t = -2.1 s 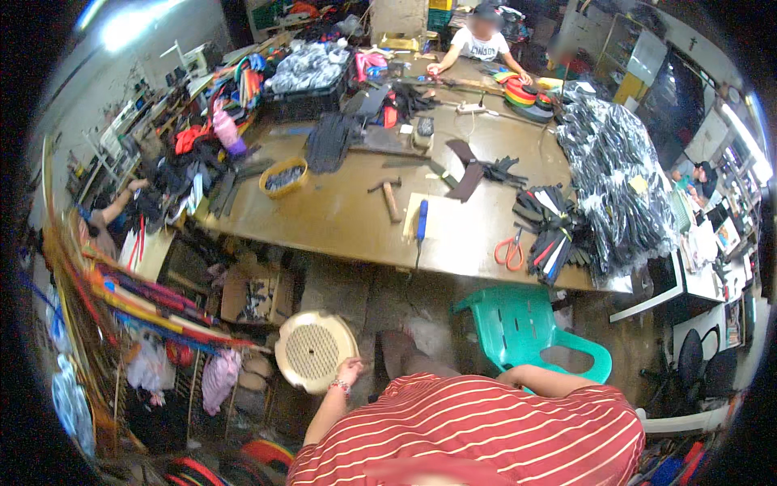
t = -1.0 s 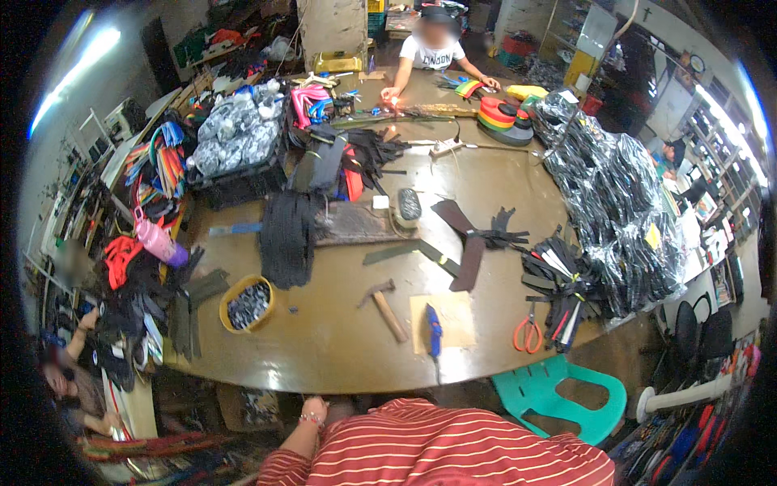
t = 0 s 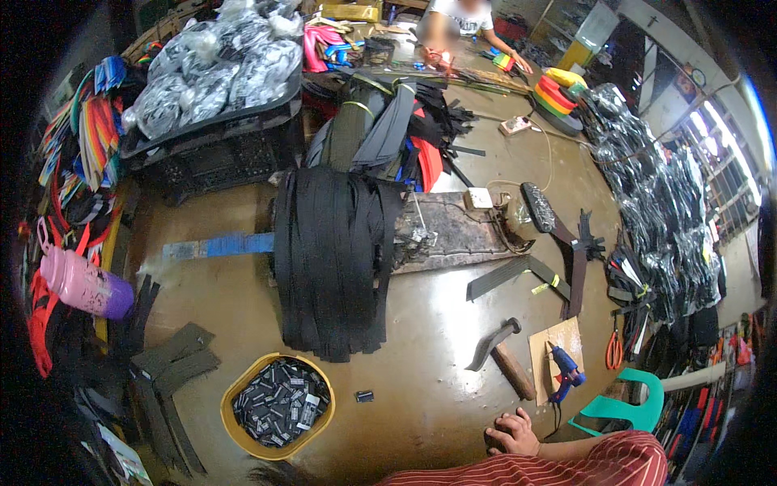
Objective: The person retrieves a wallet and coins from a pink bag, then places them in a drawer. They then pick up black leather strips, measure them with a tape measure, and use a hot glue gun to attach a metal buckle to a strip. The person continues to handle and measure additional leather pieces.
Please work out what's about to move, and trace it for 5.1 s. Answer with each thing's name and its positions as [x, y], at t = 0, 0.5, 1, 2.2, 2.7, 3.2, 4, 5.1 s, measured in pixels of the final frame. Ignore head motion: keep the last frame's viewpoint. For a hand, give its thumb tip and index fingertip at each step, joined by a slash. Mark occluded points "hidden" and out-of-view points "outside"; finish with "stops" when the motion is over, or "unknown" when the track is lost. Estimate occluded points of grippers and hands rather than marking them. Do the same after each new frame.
narrow black strap: hidden hidden hidden hidden hidden [401, 394] [414, 410] [417, 401]
blue hot glue gun: [566, 368] [566, 368] [566, 368] [566, 368] [566, 368] [566, 368] [566, 368] [467, 423]
left hand: [369, 435]/[360, 425] [388, 427]/[379, 410] [413, 439]/[412, 417] [481, 456]/[479, 442] [360, 275]/[348, 265] [440, 409]/[449, 405] [418, 430]/[412, 395] [426, 432]/[414, 393]
right hand: [489, 453]/[487, 433] [485, 441]/[483, 424] [504, 414]/[509, 414] [487, 430]/[493, 422] [490, 429]/[494, 421] [462, 443]/[454, 440] [426, 479]/[428, 474] [465, 431]/[474, 411]

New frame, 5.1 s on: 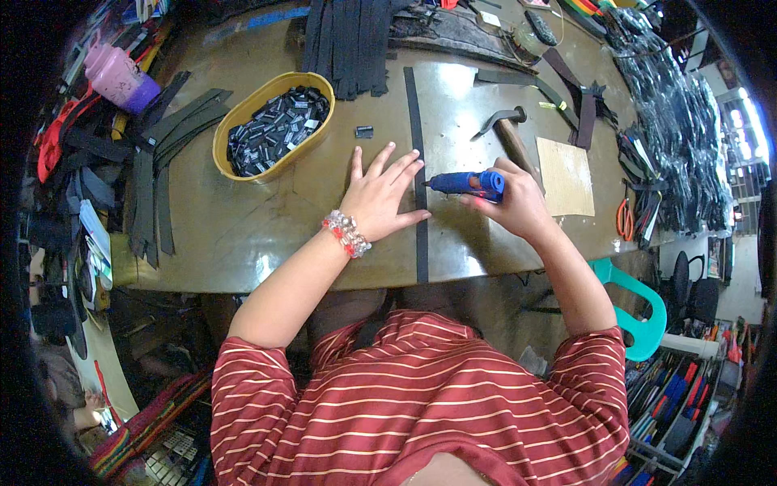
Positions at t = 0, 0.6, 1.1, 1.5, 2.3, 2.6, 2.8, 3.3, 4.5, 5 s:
olive V-shaped strap with yellow tie: [532, 80] [532, 80] [532, 80] [530, 84] [461, 175] [421, 179] [416, 181] [424, 190] stops
blue hot glue gun: [471, 185] [465, 177] [574, 177] [576, 179] [579, 182] [579, 182] [579, 182] [579, 182] [469, 176] [588, 178]
left hand: [424, 216]/[417, 159] [427, 217]/[417, 146] [417, 207]/[404, 137] [398, 169]/[393, 118] [442, 177]/[431, 173] [407, 180]/[397, 178] [402, 183]/[391, 181] [409, 198]/[421, 184] [407, 191]/[411, 159] [422, 190]/[430, 170]
right hand: [468, 203]/[479, 185] [457, 193]/[480, 180] [574, 178]/[589, 186] [541, 90]/[545, 86] [473, 192]/[484, 184] [436, 188]/[446, 182] [433, 189]/[435, 174] [450, 195]/[453, 179] [462, 193]/[476, 177] [576, 173]/[579, 181]

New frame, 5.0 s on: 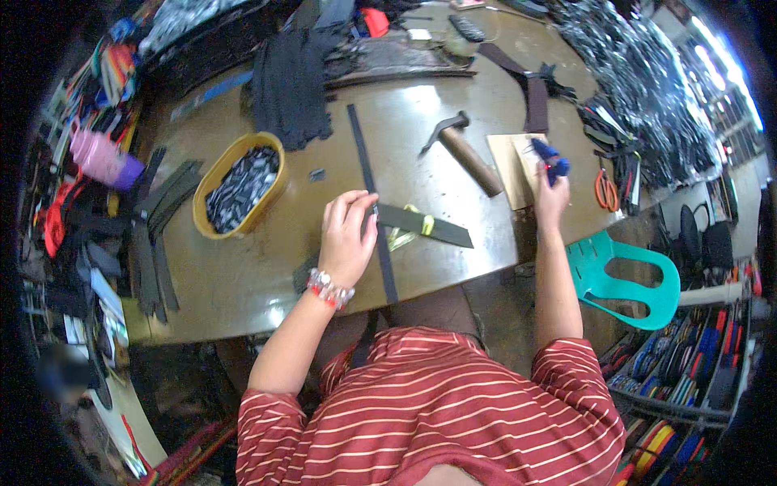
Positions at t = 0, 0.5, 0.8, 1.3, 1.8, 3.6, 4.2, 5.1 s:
narrow black strap: [374, 200] [373, 201] [373, 201] [373, 201] [373, 201] [373, 201] [373, 205] [370, 177]
small black label: [317, 175] [317, 175] [317, 175] [317, 175] [323, 172] [369, 215] stops
left hand: [375, 216]/[378, 196] outside/[662, 462] outside/[629, 462] outside/[560, 470] [316, 179]/[315, 172] [365, 215]/[357, 211] [398, 307]/[400, 289] [358, 243]/[373, 228]
right hand: [536, 159]/[543, 166] [509, 222]/[520, 209] [506, 223]/[511, 216] [511, 223]/[513, 214] [514, 220]/[513, 211] [406, 214]/[406, 208] [402, 241]/[396, 229] [380, 200]/[389, 196]

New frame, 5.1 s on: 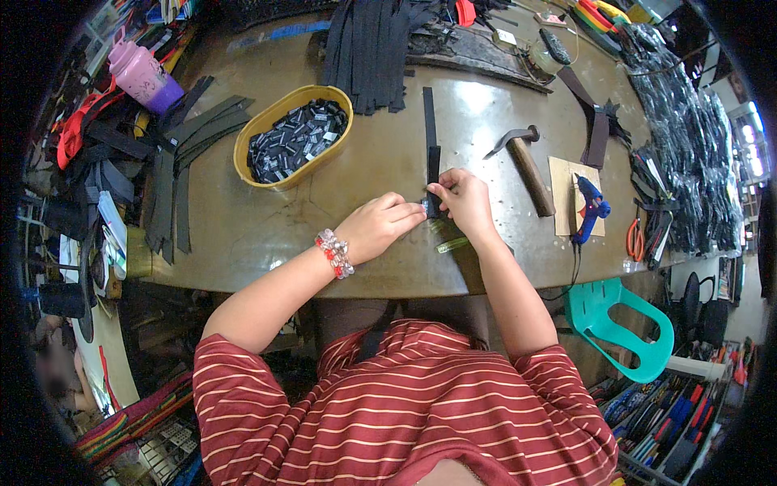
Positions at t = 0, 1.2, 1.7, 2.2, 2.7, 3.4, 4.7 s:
narrow black strap: [433, 164] [490, 188] [475, 187] [452, 181] [443, 183] [437, 218] [488, 225]
olive V-shaped strap with yellow tie: [436, 209] [445, 232] [460, 219] [434, 208] [443, 212] [441, 229] [444, 216]
wooden-handled hammer: [528, 169] [491, 258] [547, 213] stops
small black label: [424, 207] [452, 238] hidden hidden hidden hidden hidden
left hand: [403, 227]/[422, 216] [450, 308]/[469, 258] [434, 219]/[444, 212] [435, 203]/[430, 196] [430, 198]/[437, 190] [423, 238]/[430, 237] [413, 192]/[441, 209]
right hand: [432, 189]/[441, 187] [485, 285]/[494, 253] [546, 227]/[548, 201] [459, 175]/[475, 183] [451, 233]/[448, 223] [454, 225]/[445, 201] [468, 233]/[469, 223]

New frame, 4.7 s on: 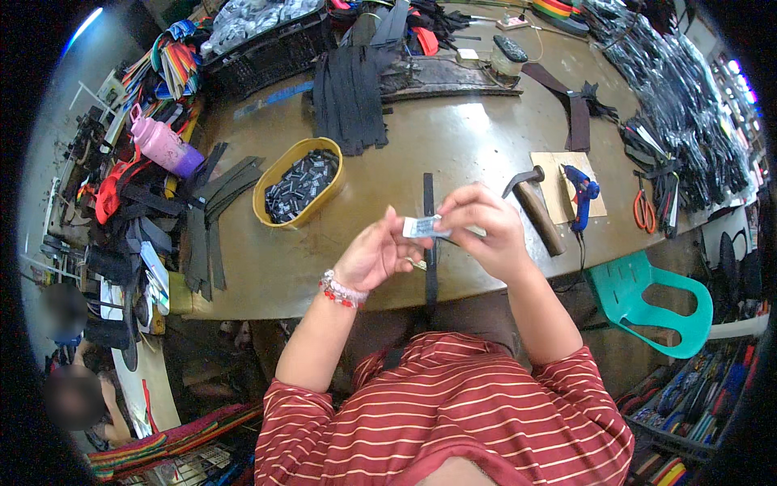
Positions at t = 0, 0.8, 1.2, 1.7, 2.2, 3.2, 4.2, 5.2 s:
narrow black strap: [430, 209] [430, 209] [430, 209] [430, 209] [430, 209] [430, 209] [426, 230] [419, 213]
olive V-shaped strap with yellow tie: [432, 238] [432, 238] [432, 238] [432, 238] [432, 238] [432, 238] [431, 222] [426, 224]
blue hot glue gun: [582, 192] [582, 192] [582, 192] [585, 172] [472, 221] [578, 186] stops
small white printed label: [421, 226] [446, 249] [447, 255] [406, 211] [396, 208] [376, 210] [431, 216] [430, 220]
left hand: [393, 208]/[422, 219] [438, 254]/[438, 237] [435, 260]/[438, 246] [391, 215]/[395, 212] [384, 216]/[387, 211] [369, 217]/[374, 215] [411, 236]/[423, 222] [416, 218]/[409, 207]
right hand: [445, 233]/[440, 224] [456, 254]/[451, 241] [451, 261]/[446, 249] [577, 182]/[589, 183] [469, 240]/[485, 222] [574, 199]/[597, 198] [438, 221]/[445, 217] [446, 239]/[440, 231]

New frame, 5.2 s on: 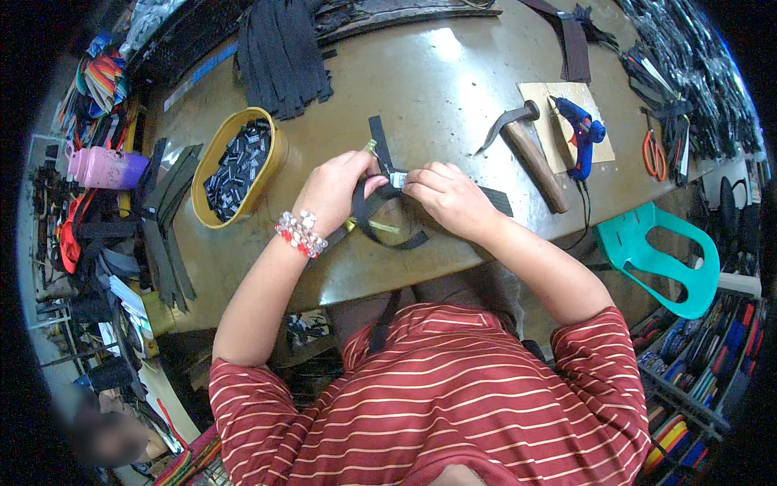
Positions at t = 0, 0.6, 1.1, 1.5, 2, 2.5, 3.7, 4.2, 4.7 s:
narrow black strap: [376, 182] [381, 166] [382, 157] [381, 139] [381, 139] [408, 185] [391, 111] [391, 109] [398, 108]
olive V-shaped strap with yellow tie: [392, 188] [395, 184] [389, 188] [394, 187] [409, 207] [422, 274] [437, 178] [415, 146] [395, 154]
wooden-handled hammer: [532, 154] [532, 154] [532, 154] [521, 148] [439, 232] [634, 112] [628, 144] stops
left hand: [380, 181]/[369, 169] [378, 152]/[371, 148] [368, 131]/[364, 120] [458, 258]/[434, 199] [453, 277]/[443, 223] [425, 274]/[428, 256] [416, 176]/[414, 170] [403, 155]/[408, 152] [401, 153]/[390, 170]
right hand: [421, 200]/[412, 191] [421, 203]/[411, 192] [412, 197]/[389, 184] [525, 161]/[526, 123] [463, 252]/[447, 214] [610, 135]/[624, 103] [475, 209]/[477, 194] [416, 160]/[427, 153] [415, 206]/[413, 199]

